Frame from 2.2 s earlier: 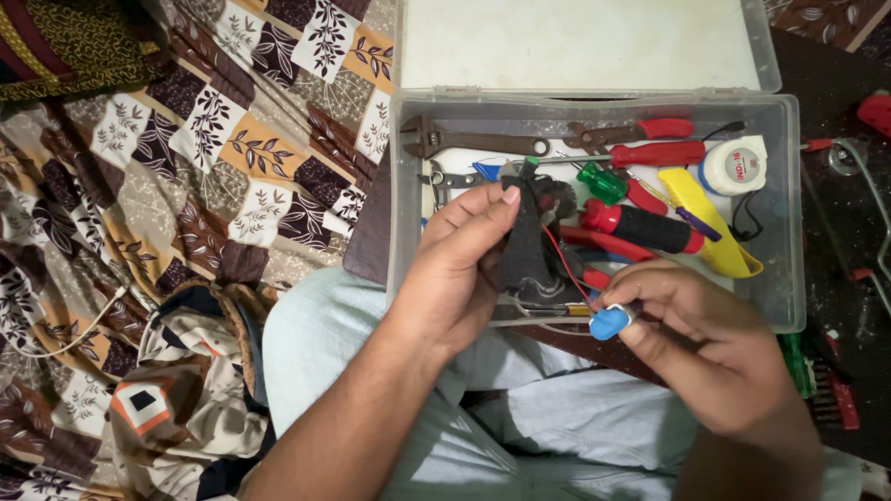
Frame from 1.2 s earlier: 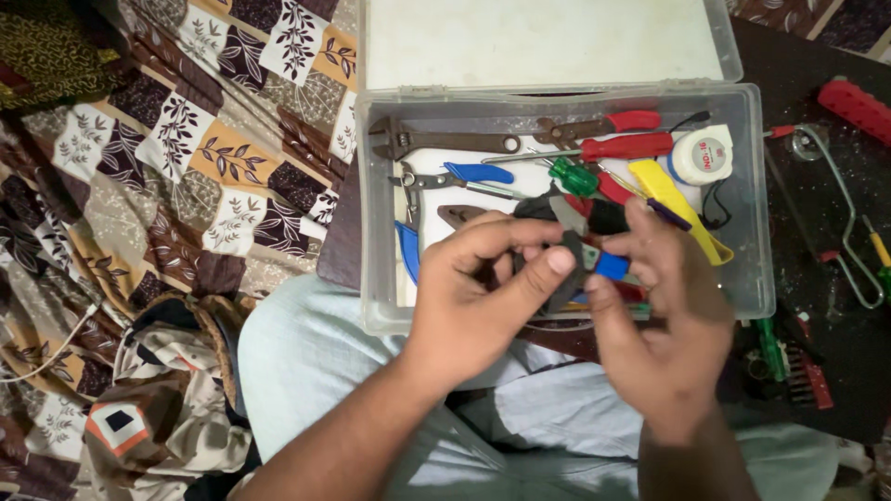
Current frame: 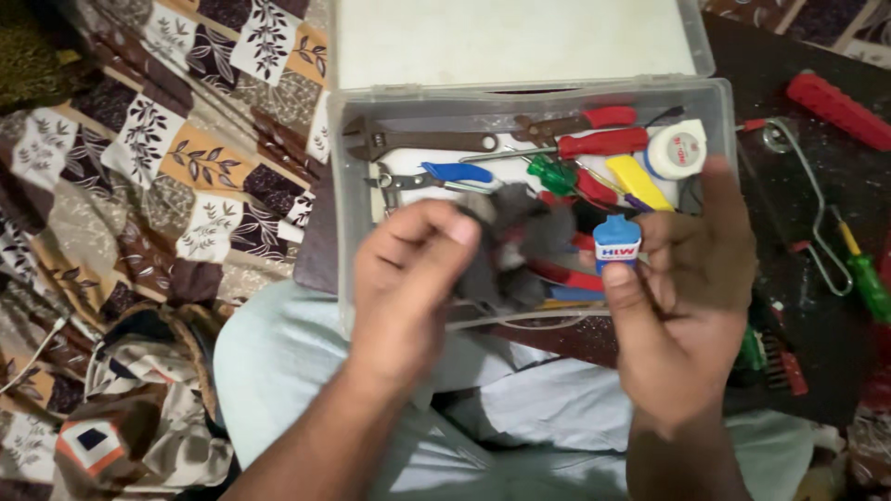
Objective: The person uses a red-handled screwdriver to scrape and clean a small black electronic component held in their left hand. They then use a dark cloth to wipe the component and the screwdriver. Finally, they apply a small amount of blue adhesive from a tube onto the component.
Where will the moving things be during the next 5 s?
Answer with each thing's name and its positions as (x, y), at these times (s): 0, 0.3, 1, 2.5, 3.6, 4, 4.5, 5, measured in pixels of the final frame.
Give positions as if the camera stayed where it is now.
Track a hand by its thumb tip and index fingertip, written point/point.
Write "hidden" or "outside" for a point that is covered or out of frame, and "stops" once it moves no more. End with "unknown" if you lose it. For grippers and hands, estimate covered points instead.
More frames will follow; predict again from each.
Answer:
dark grey striped cloth: (504, 248) (502, 249) (467, 241) (529, 264) (552, 242) (548, 243) (546, 237) (531, 252)
blue and white 9V battery with wires: (617, 245) (635, 245) (641, 235) (642, 265) (648, 273) (639, 277) (641, 285) (647, 323)
left hand: (467, 235)/(466, 230) (456, 229)/(468, 229) (405, 197)/(424, 193) (515, 256)/(522, 224) (550, 258)/(552, 239) (549, 268)/(544, 241) (539, 275)/(537, 243) (507, 259)/(513, 234)
right hand: (611, 265)/(717, 178) (653, 264)/(656, 206) (652, 251)/(652, 194) (577, 252)/(617, 260) (579, 271)/(621, 265) (572, 274)/(612, 267) (567, 274)/(605, 260) (578, 277)/(633, 274)

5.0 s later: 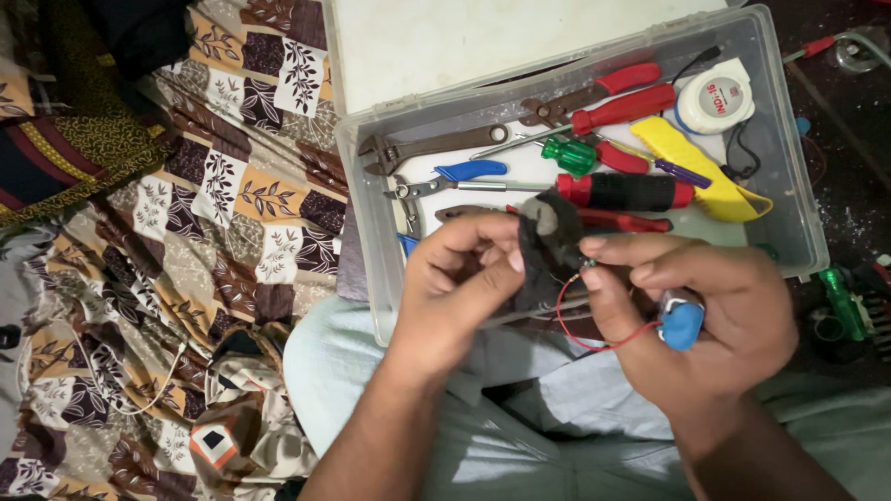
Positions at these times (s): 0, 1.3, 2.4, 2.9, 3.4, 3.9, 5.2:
dark grey striped cloth: (544, 250) (555, 270) (550, 269) (547, 265) (550, 271) (546, 272) (548, 257)
blue and white 9V battery with wires: (679, 320) (655, 300) (645, 305) (608, 326) (654, 297) (666, 287) (665, 279)
left hand: (519, 261)/(524, 234) (540, 276)/(548, 251) (535, 271)/(537, 260) (542, 270)/(538, 260) (531, 271)/(538, 254) (517, 264)/(530, 243) (552, 276)/(541, 264)
right hand: (597, 273)/(653, 265) (580, 271)/(629, 257) (571, 273)/(586, 254) (564, 265)/(571, 248) (579, 271)/(595, 252) (609, 286)/(614, 263) (606, 267)/(608, 243)

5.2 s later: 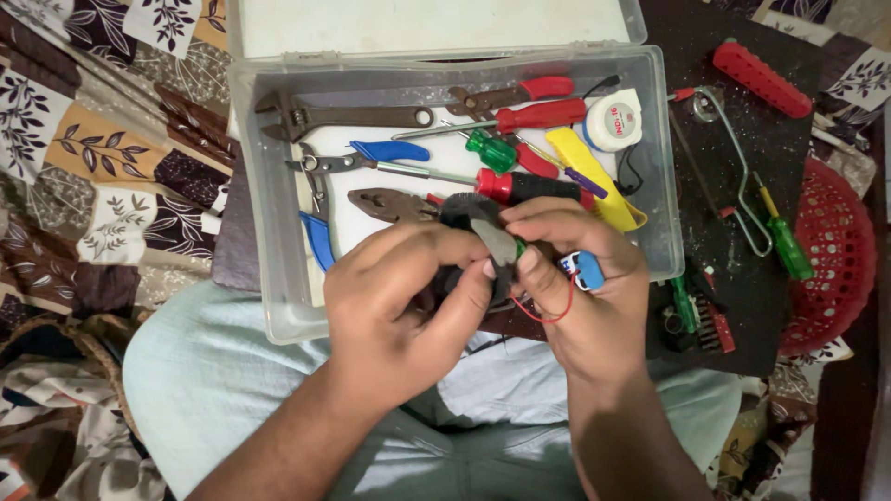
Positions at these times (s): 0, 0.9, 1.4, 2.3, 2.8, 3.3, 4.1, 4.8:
dark grey striped cloth: (480, 244) (448, 229) (453, 228) (445, 227) (443, 224) (487, 223) (520, 210) (427, 188)
blue and white 9V battery with wires: (582, 270) (680, 238) (668, 118) (642, 79) (634, 74) stops
left hand: (481, 264)/(474, 250) (418, 220)/(424, 199) (425, 199)/(426, 181) (422, 197)/(426, 183) (412, 197)/(416, 182) (462, 228)/(466, 199) (499, 268)/(505, 235) (397, 206)/(414, 154)
right hand: (522, 258)/(523, 234) (640, 240)/(623, 210) (632, 104)/(637, 86) (633, 101)/(644, 53) (732, 42)/(728, 19) (491, 254)/(504, 211) (566, 254)/(573, 215) (695, 247)/(735, 197)

